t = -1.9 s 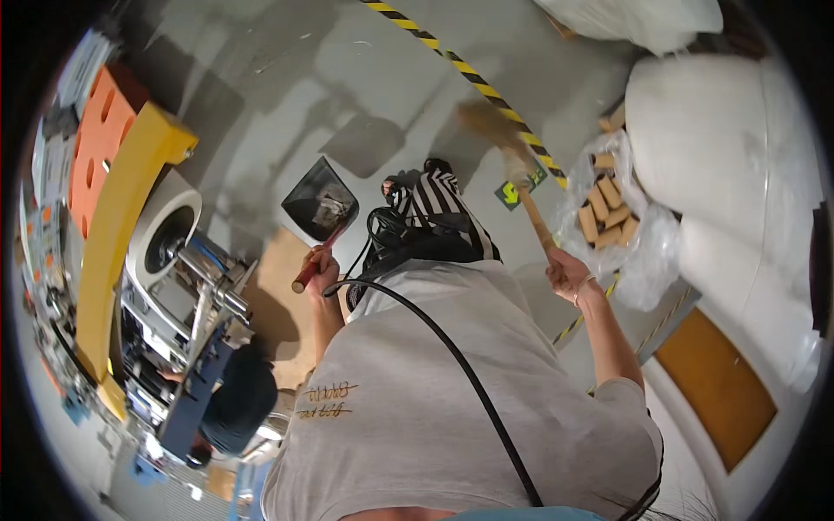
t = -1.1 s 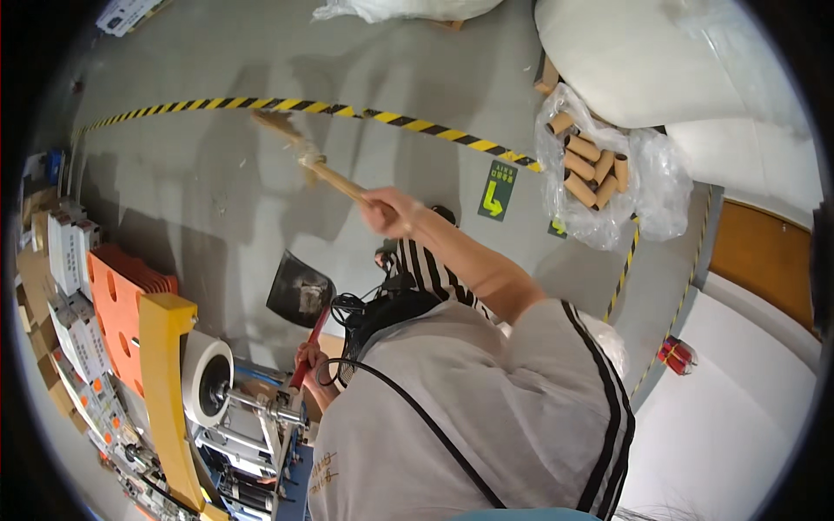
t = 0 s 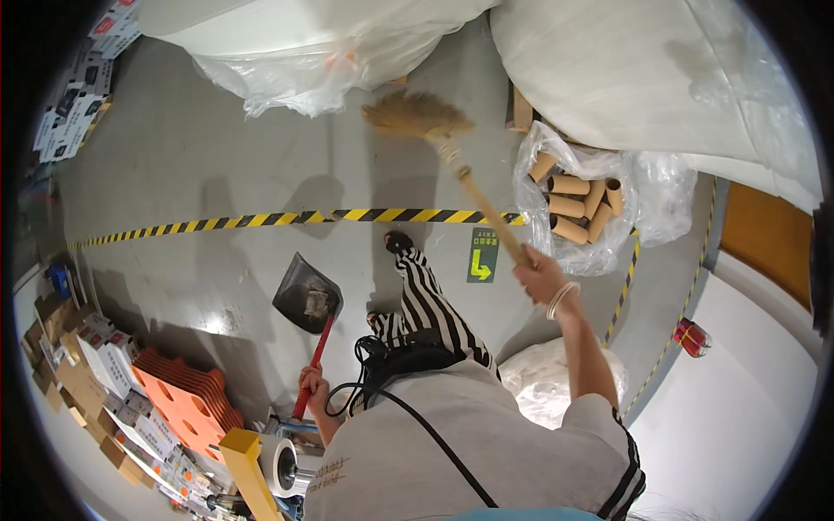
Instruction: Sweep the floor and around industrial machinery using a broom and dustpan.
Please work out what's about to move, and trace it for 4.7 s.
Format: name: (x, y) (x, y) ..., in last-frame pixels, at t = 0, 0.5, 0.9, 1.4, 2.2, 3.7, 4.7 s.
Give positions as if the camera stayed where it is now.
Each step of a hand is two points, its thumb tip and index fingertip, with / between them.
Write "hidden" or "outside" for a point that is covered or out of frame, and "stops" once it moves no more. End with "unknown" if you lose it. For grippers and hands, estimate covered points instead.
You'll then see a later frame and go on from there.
straw broom with wooden handle: (451, 154) (453, 136) (449, 211) (381, 236) (466, 316) (186, 297) (219, 403)
black dustpan with red handle: (310, 302) (314, 311) (311, 319) (314, 343) (295, 372) (290, 387) (276, 392)
left hand: (298, 375)/(310, 363) (304, 377)/(317, 367) (303, 375)/(308, 369) (308, 398)/(316, 389) (292, 411)/(296, 405) (311, 408)/(309, 404) (297, 404)/(292, 395)
right hand: (515, 267)/(516, 246) (451, 220)/(454, 217) (506, 307)/(506, 303) (377, 282)/(383, 288) (459, 331)/(464, 339) (188, 291)/(189, 292) (195, 365)/(196, 362)

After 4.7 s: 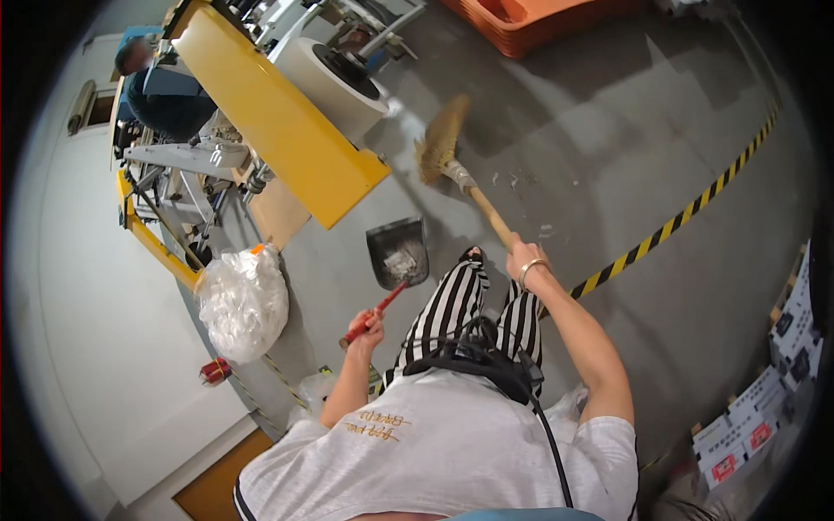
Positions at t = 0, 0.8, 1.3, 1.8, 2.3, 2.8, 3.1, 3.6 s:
straw broom with wooden handle: (457, 173) (398, 92) (442, 110) (538, 149) (526, 199) (585, 194) (656, 191) (634, 306)
black dustpan with red handle: (397, 259) (374, 312) (413, 248) (411, 259) (431, 290) (446, 270) (467, 224) (530, 183)
left hand: (366, 310)/(378, 311) (363, 320)/(372, 318) (378, 301)/(390, 299) (392, 311)/(405, 309) (404, 324)/(421, 323) (430, 306)/(439, 307) (437, 274)/(447, 279) (463, 227)/(469, 243)
right hand: (514, 256)/(519, 242) (441, 128)/(445, 133) (518, 173)/(520, 166) (588, 216)/(587, 221) (603, 257)/(610, 254) (656, 226)/(657, 221) (699, 246)/(704, 244) (603, 430)/(606, 422)

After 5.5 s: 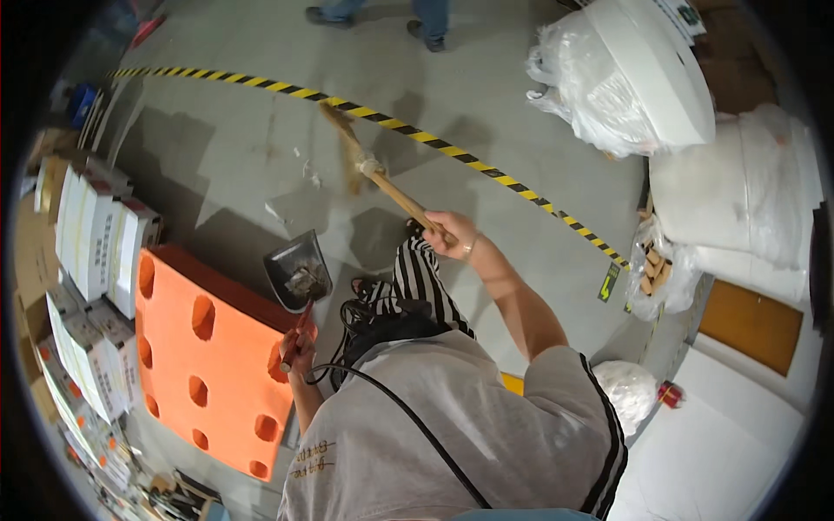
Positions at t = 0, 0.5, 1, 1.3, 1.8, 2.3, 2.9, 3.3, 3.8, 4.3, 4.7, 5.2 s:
straw broom with wooden handle: (369, 167) (524, 75) (393, 95) (315, 133) (258, 171) (222, 265) (251, 239) (293, 316) (270, 237) (269, 239) (369, 310) (444, 384)
black dustpan with red handle: (300, 277) (319, 244) (320, 248) (312, 252) (315, 298) (315, 296) (336, 298) (340, 290) (331, 288) (358, 295) (475, 318) (539, 370)
left hand: (291, 330)/(299, 330) (296, 277)/(303, 276) (310, 303)/(316, 300) (324, 306)/(330, 302) (351, 325)/(354, 322) (371, 305)/(374, 301) (378, 279)/(377, 274) (388, 268)/(385, 261) (366, 266)/(368, 258) (394, 269)/(393, 263) (489, 294)/(483, 291) (551, 349)/(545, 347)
right hand: (428, 213)/(426, 222) (517, 108)/(517, 111) (394, 145)/(398, 148) (347, 166)/(354, 168) (320, 178)/(326, 173) (259, 217)/(264, 214) (262, 159)/(256, 164) (292, 262)/(290, 259) (254, 172)/(251, 176) (256, 150)/(248, 157) (336, 243)/(333, 243) (408, 342)/(401, 342)

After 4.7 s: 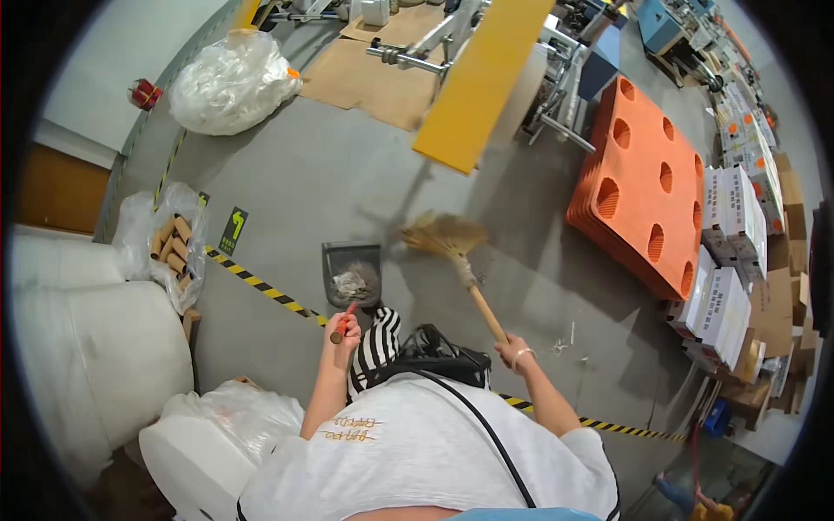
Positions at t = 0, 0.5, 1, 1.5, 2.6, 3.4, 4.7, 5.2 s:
straw broom with wooden handle: (464, 270) (377, 187) (392, 138) (408, 147) (378, 144) (447, 318) (645, 320) (632, 170)
black dustpan with red handle: (352, 280) (276, 226) (290, 162) (309, 121) (319, 92) (430, 218) (523, 301) (523, 301)
left hand: (342, 310)/(348, 312) (264, 252)/(270, 253) (265, 188)/(272, 190) (286, 135)/(287, 136) (299, 101)/(298, 103) (410, 206)/(408, 206) (548, 339)/(538, 341) (597, 257)/(585, 265)
right hand: (496, 345)/(499, 341) (422, 252)/(429, 246) (399, 199)/(409, 198) (403, 204)/(412, 206) (339, 191)/(355, 197) (352, 332)/(357, 337) (588, 371)/(588, 374) (650, 254)/(657, 245)

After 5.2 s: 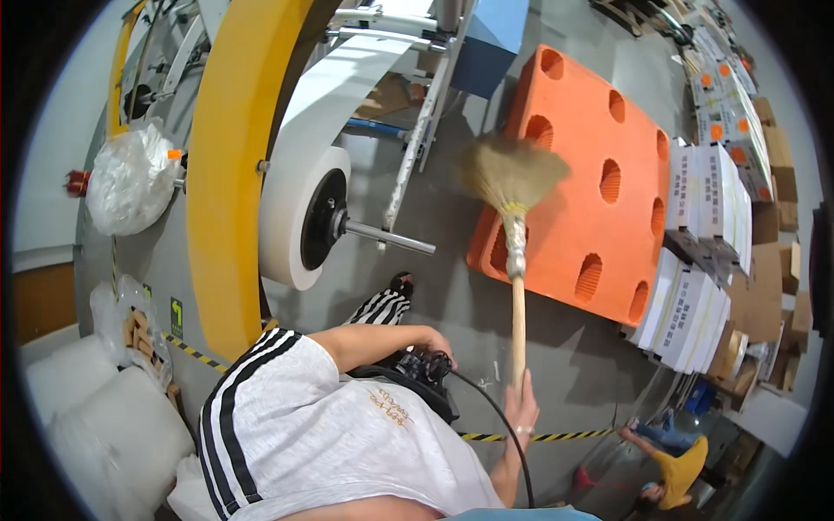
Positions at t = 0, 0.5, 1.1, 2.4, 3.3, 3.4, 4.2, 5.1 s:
straw broom with wooden handle: (515, 247) (502, 142) (471, 206) (380, 117) (392, 109) (397, 108) (383, 105) (380, 126)
left hand: (456, 368)/(445, 372) (477, 310)/(475, 318) (497, 300)/(496, 297) (394, 324)/(370, 321) (398, 321)/(375, 318) (397, 321)/(375, 317) (398, 320)/(374, 316) (409, 336)/(387, 331)
right hand: (511, 388)/(530, 370) (534, 202)/(536, 193) (519, 276)/(520, 279) (390, 193)/(397, 186) (398, 168)/(398, 174) (400, 162)/(399, 167) (395, 157)/(394, 164) (402, 172)/(394, 178)

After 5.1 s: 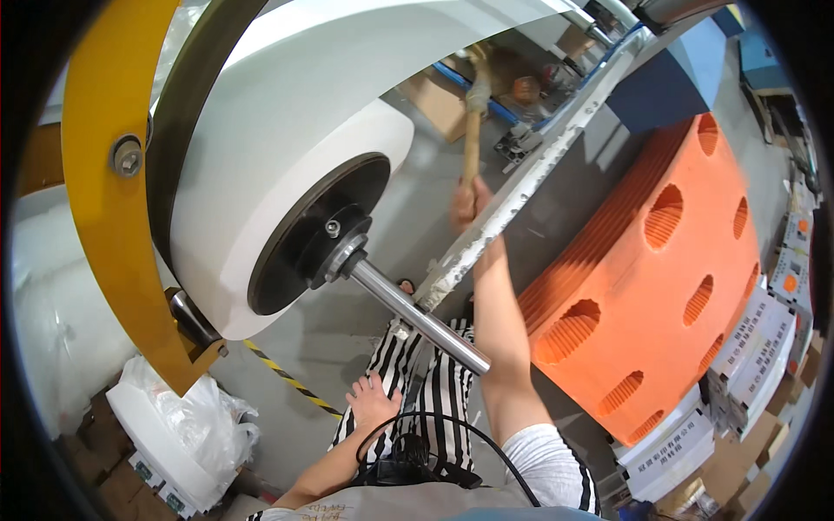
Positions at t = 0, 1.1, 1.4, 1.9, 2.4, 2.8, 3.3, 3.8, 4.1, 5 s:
straw broom with wooden handle: (477, 96) (438, 177) (442, 280) (461, 182) (474, 216) (476, 252) (488, 314) (445, 298) (416, 208) (444, 251)
left hand: (396, 393)/(371, 373) (401, 400)/(377, 382) (410, 392)/(388, 376) (418, 397)/(404, 387) (409, 392)/(398, 382) (423, 382)/(414, 361) (477, 400)/(487, 365) (428, 387)/(426, 355) (358, 390)/(352, 362) (331, 386)/(325, 361)
right hand: (481, 179)/(466, 183) (476, 284)/(472, 286) (502, 386)/(498, 387) (491, 293)/(485, 292) (484, 324)/(482, 324) (510, 385)/(506, 375) (516, 434)/(517, 423) (482, 419)/(491, 402) (452, 331)/(464, 307) (450, 390)/(457, 382)

